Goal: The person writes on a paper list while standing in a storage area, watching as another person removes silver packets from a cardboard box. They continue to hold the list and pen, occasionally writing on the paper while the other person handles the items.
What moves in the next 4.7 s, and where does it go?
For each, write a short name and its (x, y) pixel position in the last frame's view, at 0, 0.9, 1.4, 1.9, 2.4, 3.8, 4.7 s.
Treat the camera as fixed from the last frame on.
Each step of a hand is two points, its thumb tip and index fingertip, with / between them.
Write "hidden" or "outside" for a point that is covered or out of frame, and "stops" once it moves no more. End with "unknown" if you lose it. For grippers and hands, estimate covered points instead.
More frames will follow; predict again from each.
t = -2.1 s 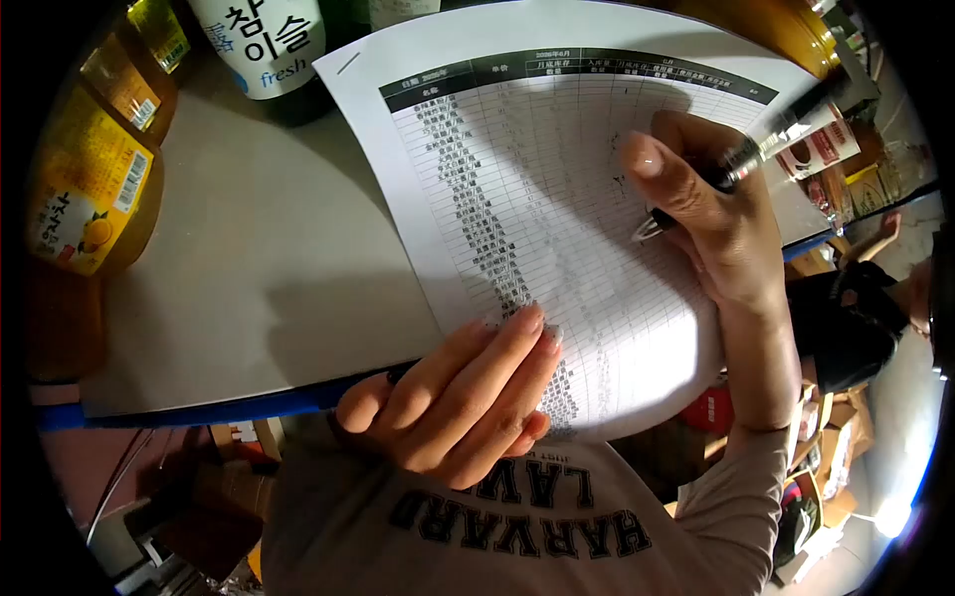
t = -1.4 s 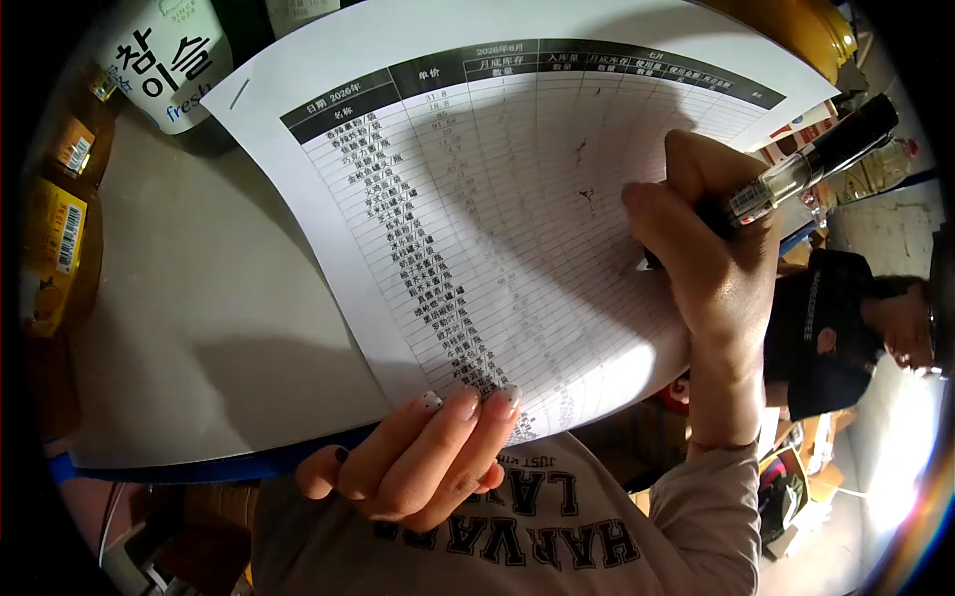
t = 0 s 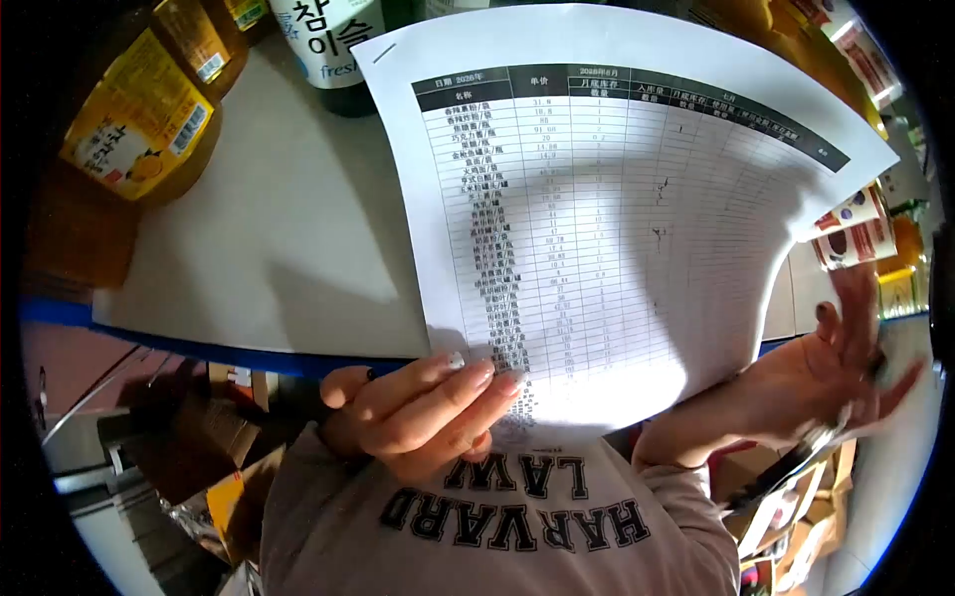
stapled printed paper list: (597, 231) (690, 508) outside outside outside outside outside
black pen: (791, 462) (820, 433) (772, 547) (753, 581) (741, 583) (700, 578) outside
left hand: (487, 433)/(513, 386) (544, 589)/(538, 578) outside outside outside outside outside
right hand: (875, 403)/(893, 307) (829, 394)/(823, 369) outside/(741, 578) outside outside (687, 593)/(683, 592) outside

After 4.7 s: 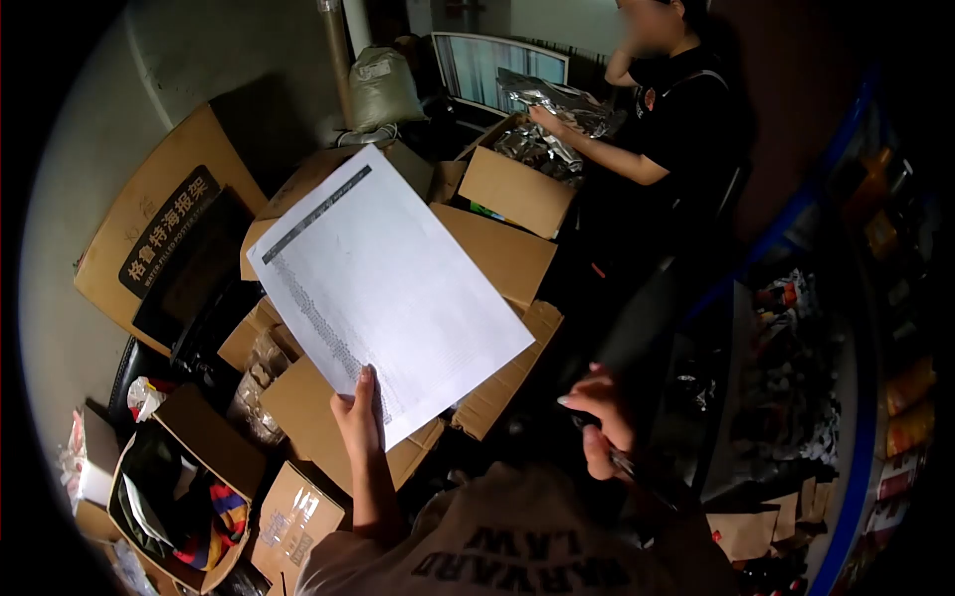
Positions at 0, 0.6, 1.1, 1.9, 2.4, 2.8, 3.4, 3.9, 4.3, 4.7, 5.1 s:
stapled printed paper list: (388, 291) (432, 243) (407, 251) (221, 359) (190, 427) (211, 413) (242, 379) (379, 328) (406, 307) (248, 318) (303, 351)
black pen: (609, 450) (710, 325) (630, 316) (508, 420) (386, 544) (397, 563) (454, 518) (561, 442) (594, 412) (587, 410) (535, 410)
left hand: (364, 370)/(361, 365) (413, 324)/(410, 337) (400, 330)/(395, 339) (240, 438)/(247, 430) (212, 494)/(218, 491) (224, 481)/(234, 480) (251, 453)/(264, 452) (357, 395)/(356, 402) (391, 375)/(381, 377) (280, 384)/(271, 384) (328, 407)/(328, 408)
right hand: (590, 428)/(567, 399) (729, 350)/(742, 327) (584, 302)/(572, 288) (468, 422)/(461, 421) (369, 539)/(358, 535) (379, 548)/(372, 546) (441, 502)/(436, 502) (527, 429)/(527, 421) (563, 400)/(562, 394) (556, 403)/(552, 396) (507, 403)/(502, 391)

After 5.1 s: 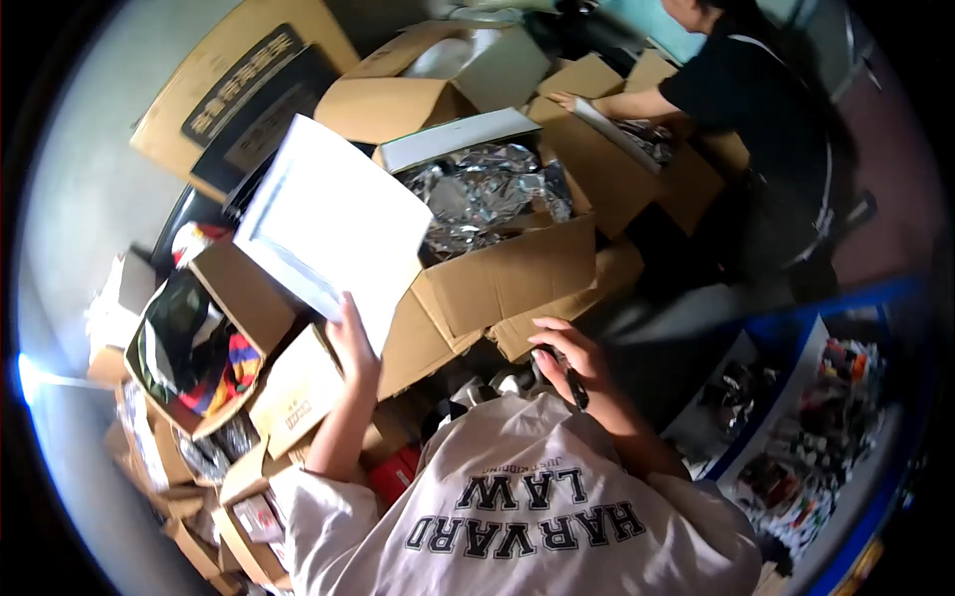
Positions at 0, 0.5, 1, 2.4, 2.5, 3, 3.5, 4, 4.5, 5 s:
stapled printed paper list: (336, 226) (478, 269) (507, 278) (521, 294) (537, 296) (546, 279) (483, 284) (399, 279) (339, 298) (352, 294)
black pen: (569, 377) (609, 367) (647, 356) (638, 376) (643, 367) (651, 366) (609, 354) (580, 354) (513, 321) (523, 290)
left hand: (345, 295)/(350, 293) (446, 346)/(451, 369) (449, 336)/(458, 372) (472, 385)/(492, 391) (485, 388)/(506, 399) (548, 386)/(559, 386) (517, 372)/(530, 385) (447, 362)/(475, 382) (407, 391)/(443, 409) (414, 364)/(443, 382)
right hand: (542, 356)/(541, 340) (602, 333)/(595, 331) (607, 331)/(614, 350) (614, 348)/(609, 359) (617, 344)/(610, 343) (634, 337)/(623, 334) (574, 330)/(568, 344) (537, 329)/(531, 346) (544, 282)/(495, 275) (508, 286)/(530, 277)

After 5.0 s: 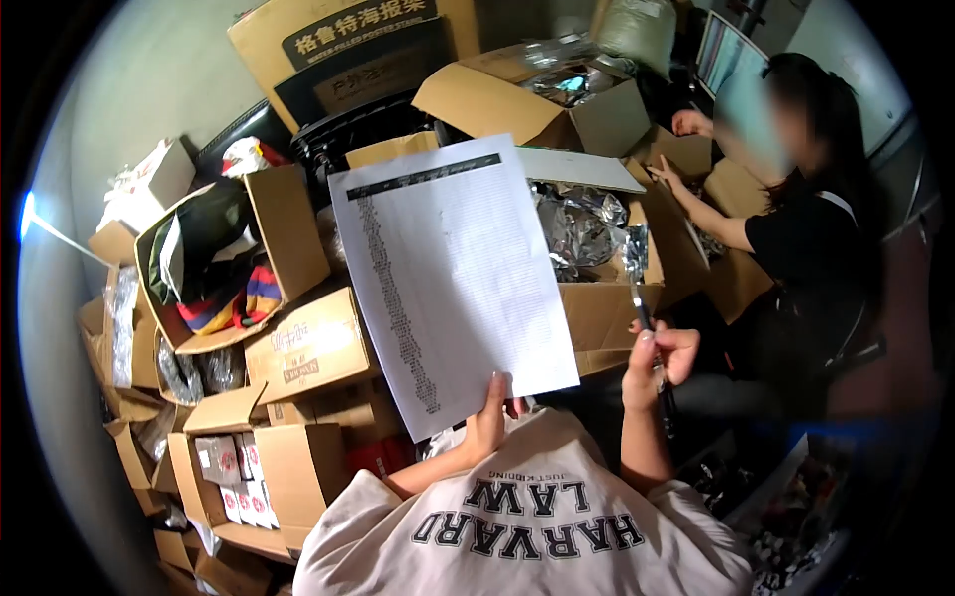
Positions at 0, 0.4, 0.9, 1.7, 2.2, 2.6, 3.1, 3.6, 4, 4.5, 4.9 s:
stapled printed paper list: (455, 283) (447, 279) (426, 288) (505, 280) (493, 274) (488, 270) (451, 277) (452, 292) (490, 294) (503, 285) (495, 285)
black pen: (651, 343) (611, 288) (667, 354) (825, 489) (829, 492) (814, 490) (606, 320) (615, 294) (585, 344) (564, 348) (566, 352)
left hand: (498, 373)/(516, 398) (491, 367)/(509, 386) (484, 370)/(502, 392) (552, 390)/(552, 402) (546, 385)/(553, 406) (540, 381)/(551, 407) (519, 379)/(539, 403) (503, 378)/(526, 406) (535, 380)/(551, 397) (545, 385)/(563, 395) (537, 376)/(555, 391)
right hand: (640, 335)/(658, 333) (610, 295)/(603, 269) (714, 419)/(704, 365) outside outside outside (606, 353)/(609, 334) (605, 346)/(610, 320) (589, 376)/(575, 369) (580, 395)/(559, 389) (568, 414)/(553, 404)

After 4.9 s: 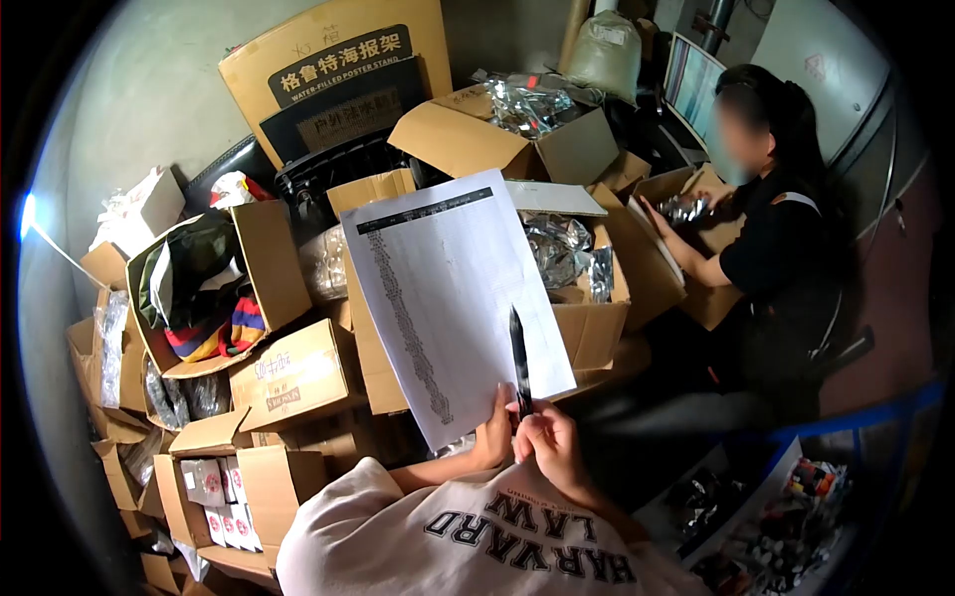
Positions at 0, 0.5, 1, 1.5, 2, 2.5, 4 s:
black pen: (521, 362) (509, 398) (522, 363) (541, 371) (511, 375) (523, 379) (514, 378)
left hand: (499, 390)/(519, 405) (496, 398)/(513, 407) (502, 392)/(521, 415) (496, 391)/(511, 423) (493, 395)/(511, 429) (501, 401)/(517, 432) (498, 400)/(514, 422)
right hand: (525, 421)/(511, 412) (514, 417)/(506, 407) (527, 410)/(514, 419) (524, 418)/(515, 422) (517, 423)/(511, 434) (523, 428)/(518, 440) (515, 428)/(518, 440)

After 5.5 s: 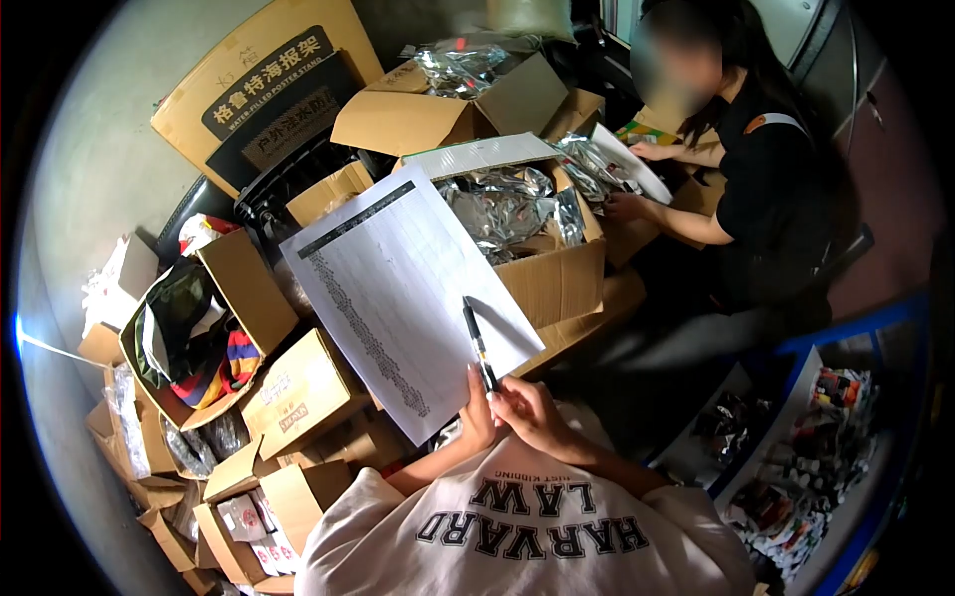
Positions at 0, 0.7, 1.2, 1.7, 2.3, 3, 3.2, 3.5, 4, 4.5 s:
stapled printed paper list: (412, 302) (396, 307) (368, 305) (369, 294) (371, 301) (372, 307) (371, 308) (412, 331) (363, 237) (366, 187)
black pen: (479, 349) (487, 164) (456, 83) (463, 81) (471, 88) (499, 64) (505, 104) (524, 201) (507, 211) (496, 205)
left hand: (474, 375)/(493, 387) (457, 372)/(483, 394) (424, 370)/(447, 385) (420, 356)/(443, 372) (425, 360)/(449, 378) (428, 366)/(453, 382) (432, 369)/(455, 383) (470, 391)/(489, 409) (421, 296)/(439, 321) (406, 235)/(427, 253)
right hand: (492, 399)/(502, 409) (492, 185)/(488, 203) (463, 95)/(472, 104) (465, 89)/(466, 100) (470, 92)/(470, 104) (486, 90)/(488, 102) (481, 133)/(482, 139) (517, 204)/(518, 207) (494, 208)/(503, 226) (483, 213)/(503, 236)

